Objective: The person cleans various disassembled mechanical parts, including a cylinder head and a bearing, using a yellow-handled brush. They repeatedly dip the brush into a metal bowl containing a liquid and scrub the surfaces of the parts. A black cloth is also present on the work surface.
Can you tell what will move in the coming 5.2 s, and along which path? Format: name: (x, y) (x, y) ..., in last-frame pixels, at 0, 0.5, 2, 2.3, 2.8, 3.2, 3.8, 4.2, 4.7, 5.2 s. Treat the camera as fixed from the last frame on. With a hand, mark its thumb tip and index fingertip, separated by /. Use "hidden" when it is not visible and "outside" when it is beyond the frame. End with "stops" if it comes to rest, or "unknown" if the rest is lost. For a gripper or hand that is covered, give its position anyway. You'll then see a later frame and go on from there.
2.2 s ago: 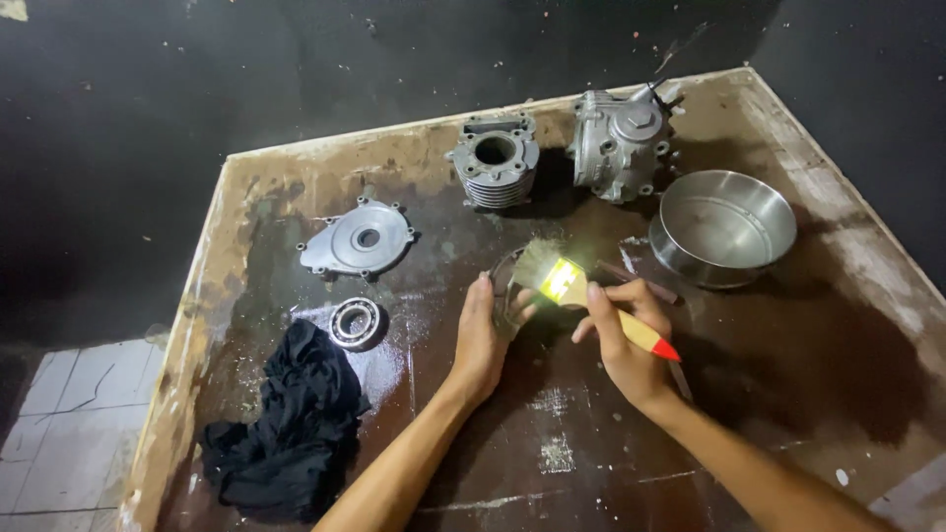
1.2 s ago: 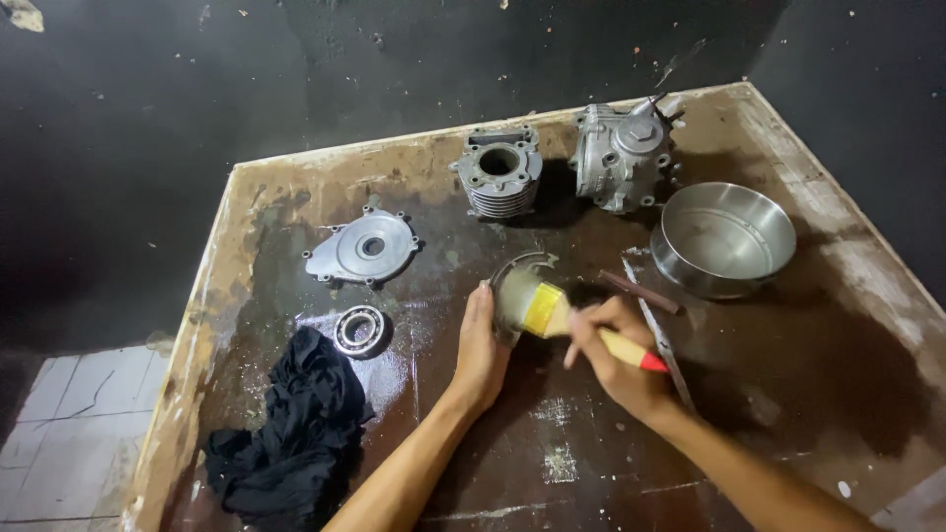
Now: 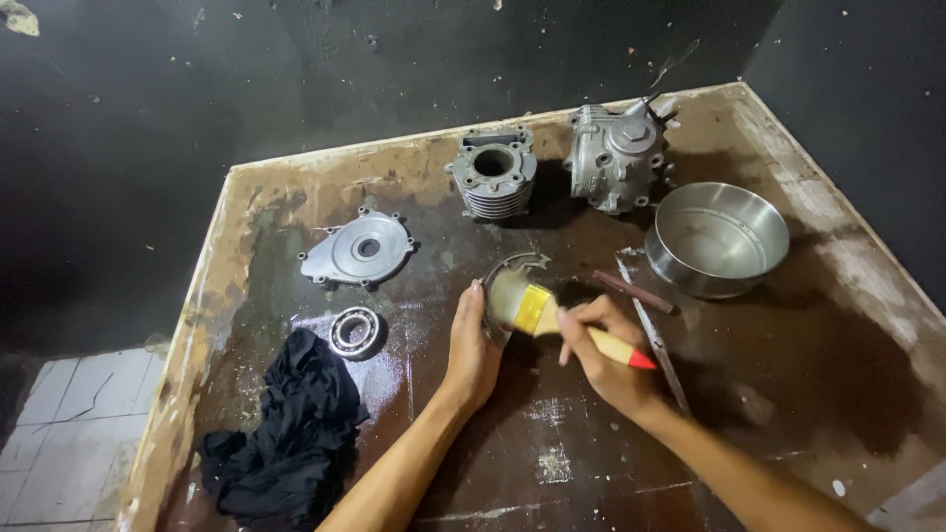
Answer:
yellow-handled brush with red tip: (568, 322) (566, 331) (584, 311) (586, 312) (560, 350) (591, 311) (580, 349) (588, 345) (623, 288) (623, 314)
curved metal brake shoe: (495, 275) (498, 276) (501, 294) (499, 291) (507, 280) (503, 295) (513, 278) (520, 284) (522, 291) (511, 308)
left hand: (472, 288)/(496, 280) (474, 289)/(498, 280) (486, 295)/(505, 282) (477, 291)/(503, 278) (476, 291)/(521, 289) (483, 293)/(506, 293) (491, 302)/(511, 281) (490, 299)/(514, 303) (496, 297)/(523, 289) (495, 297)/(524, 294)
right hand: (568, 320)/(575, 326) (563, 329)/(568, 331) (581, 318)/(588, 318) (585, 319)/(592, 322) (561, 350)/(566, 348) (576, 327)/(583, 327) (576, 331)/(587, 334) (586, 338)/(596, 339) (615, 294)/(621, 295) (622, 305)/(627, 306)

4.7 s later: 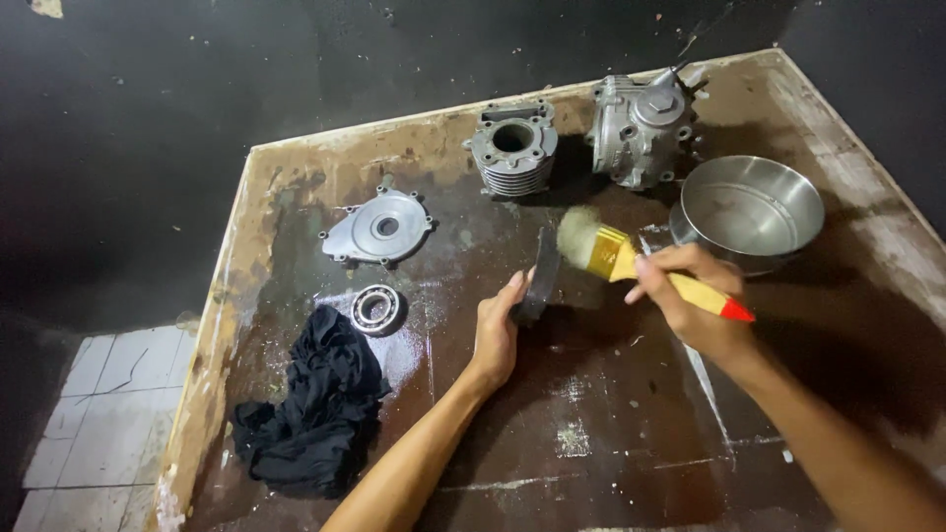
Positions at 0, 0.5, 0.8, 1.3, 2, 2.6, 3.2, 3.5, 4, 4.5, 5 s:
yellow-handled brush with red tip: (647, 270) (646, 298) (642, 289) (648, 276) (642, 289) (634, 291) (631, 302) (624, 302) (651, 268) (578, 271) (536, 269)
curved metal brake shoe: (541, 273) (530, 290) (531, 291) (541, 282) (532, 288) (523, 291) (530, 275) (522, 280) (510, 266) (450, 280) (444, 285)
left hand: (514, 280)/(542, 272) (513, 279)/(543, 277) (513, 280)/(541, 275) (518, 280)/(545, 274) (516, 279)/(543, 272) (508, 276)/(536, 267) (512, 281)/(535, 270) (506, 275)/(537, 280) (514, 271)/(515, 279) (464, 272)/(440, 277) (433, 301)/(429, 288)
right hand: (639, 277)/(645, 278) (645, 288)/(651, 289) (643, 281)/(650, 282) (637, 285)/(643, 283) (643, 283)/(649, 284) (637, 283)/(642, 283) (630, 291)/(634, 293) (630, 295)/(636, 294) (653, 259)/(659, 264) (575, 258)/(586, 266) (528, 249)/(537, 257)

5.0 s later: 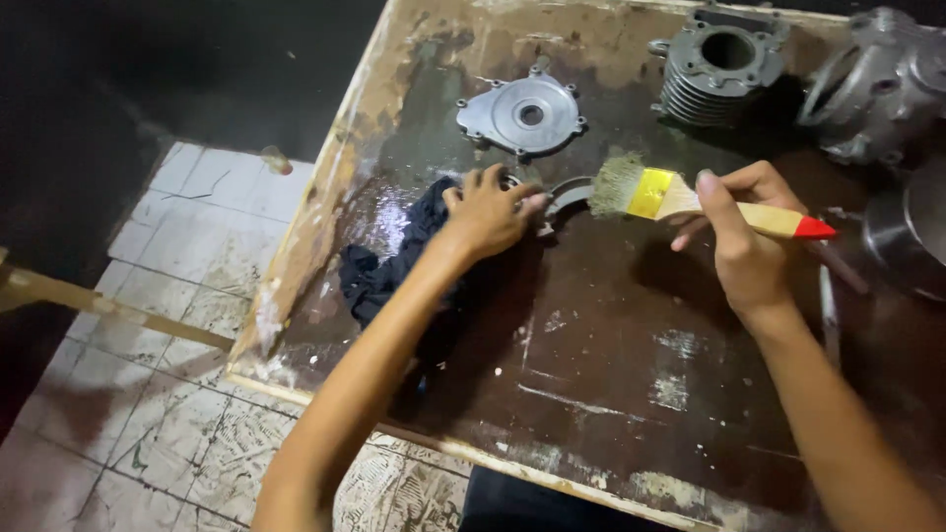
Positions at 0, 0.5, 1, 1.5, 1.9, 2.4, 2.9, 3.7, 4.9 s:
yellow-handled brush with red tip: (704, 205) (911, 199) outside outside outside (810, 238) (820, 249) (830, 257) (791, 272)
round steel ball bearing: (510, 186) (510, 186) (526, 197) (651, 178) (765, 246) (735, 235) (725, 222) (737, 220) (742, 206)
left hand: (541, 205)/(537, 190) (518, 229)/(495, 168) (491, 215)/(487, 169) (581, 178)/(607, 145) (678, 191)/(735, 208) (668, 185)/(728, 217) (669, 188)/(723, 211) (675, 184)/(725, 220) (655, 168)/(718, 161)
right hand: (706, 178)/(710, 192) (941, 182)/(940, 203) outside outside outside (824, 220)/(822, 236) (835, 236)/(829, 251) (840, 254)/(842, 263) (803, 269)/(808, 282)

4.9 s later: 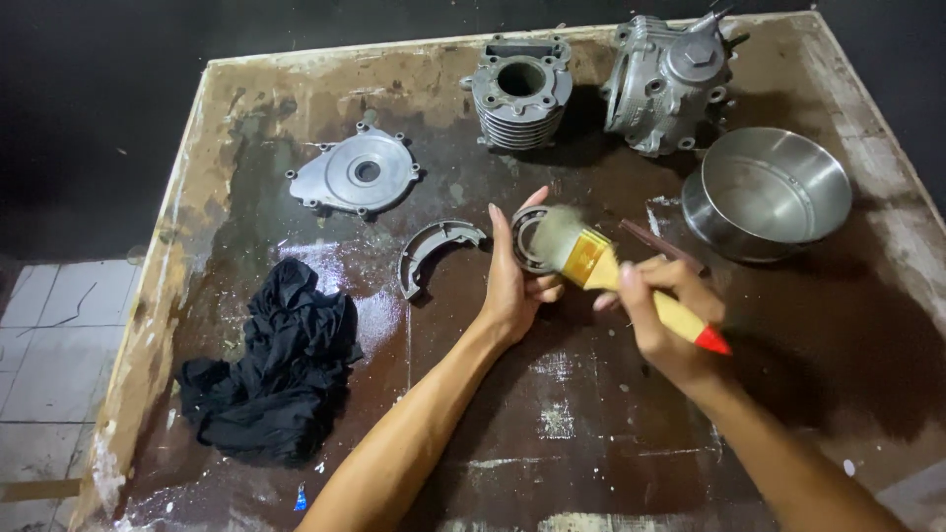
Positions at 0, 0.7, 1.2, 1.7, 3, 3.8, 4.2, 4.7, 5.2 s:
yellow-handled brush with red tip: (621, 278) (632, 275) (612, 293) (606, 290) (616, 295) (621, 298) (636, 271) (637, 276) (624, 290)
left hand: (490, 209)/(547, 189) (475, 213)/(546, 190) (482, 212)/(548, 189) (499, 214)/(549, 192) (487, 214)/(550, 193) (467, 219)/(528, 189) (483, 217)/(541, 193) (519, 219)/(568, 195) (524, 220)/(572, 203)
right hand: (628, 273)/(636, 284) (639, 266)/(643, 274) (618, 285)/(628, 294) (611, 289)/(618, 294) (622, 289)/(628, 293) (622, 290)/(630, 296) (643, 268)/(650, 275) (647, 273)/(656, 275) (635, 283)/(645, 287)

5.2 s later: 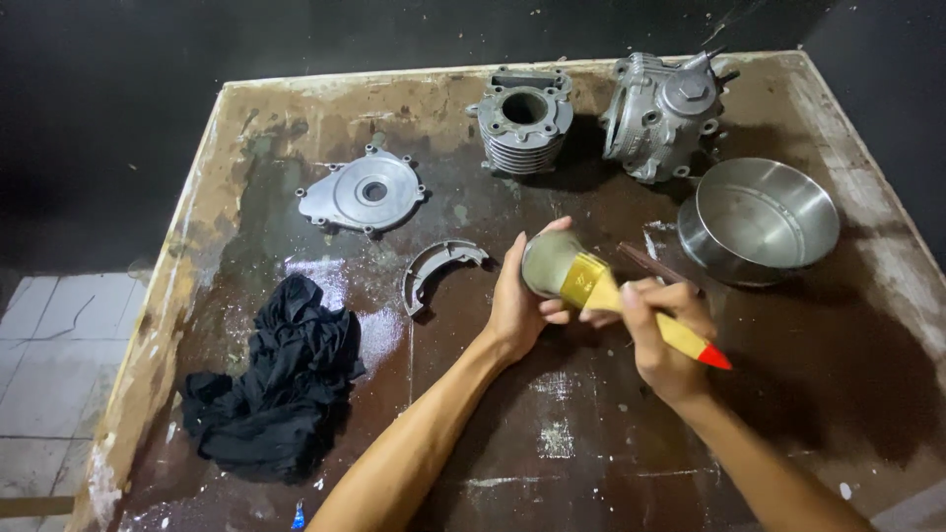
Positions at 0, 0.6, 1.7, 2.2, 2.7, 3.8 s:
yellow-handled brush with red tip: (618, 301) (635, 291) (652, 287) (623, 303) (621, 300) (610, 304)
left hand: (522, 234)/(568, 219) (522, 239)/(562, 214) (521, 233)/(540, 240) (509, 229)/(573, 237) (510, 235)/(546, 212) (489, 232)/(548, 209)
right hand: (629, 295)/(638, 299) (645, 286)/(649, 289) (666, 283)/(676, 300) (628, 298)/(634, 303) (626, 293)/(630, 300) (617, 300)/(625, 305)

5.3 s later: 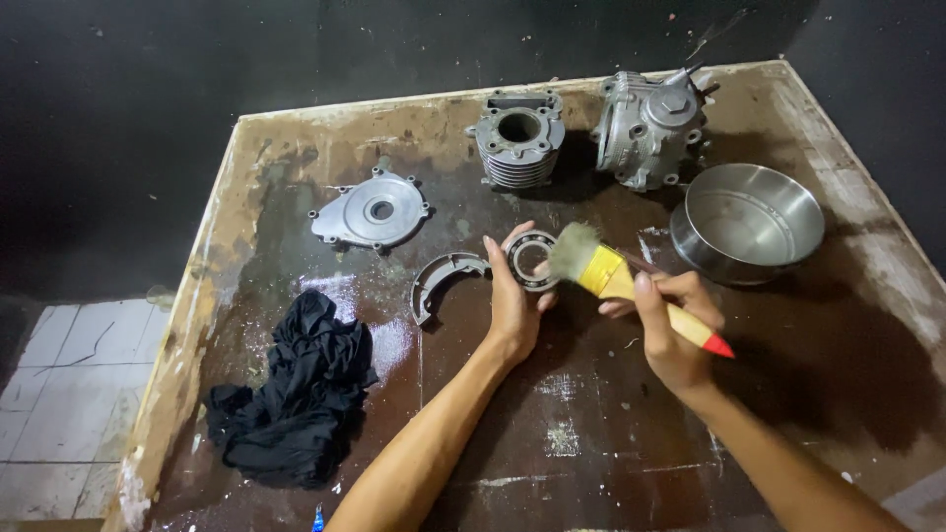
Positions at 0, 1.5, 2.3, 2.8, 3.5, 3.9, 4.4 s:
yellow-handled brush with red tip: (634, 288) (635, 276) (628, 286) (612, 294) (619, 296) (640, 277) (611, 305)
round steel ball bearing: (534, 260) (550, 266) (544, 267) (546, 273) stops
left hand: (487, 240)/(534, 224) (497, 239)/(558, 221) (518, 242)/(556, 223) (519, 246)/(560, 228) (520, 249)/(559, 233) (527, 246)/(566, 228) (519, 248)/(555, 227)
right hand: (642, 281)/(647, 289) (643, 269)/(650, 272) (629, 278)/(632, 282) (616, 290)/(620, 296) (624, 284)/(626, 289) (648, 267)/(650, 271) (612, 296)/(615, 299)

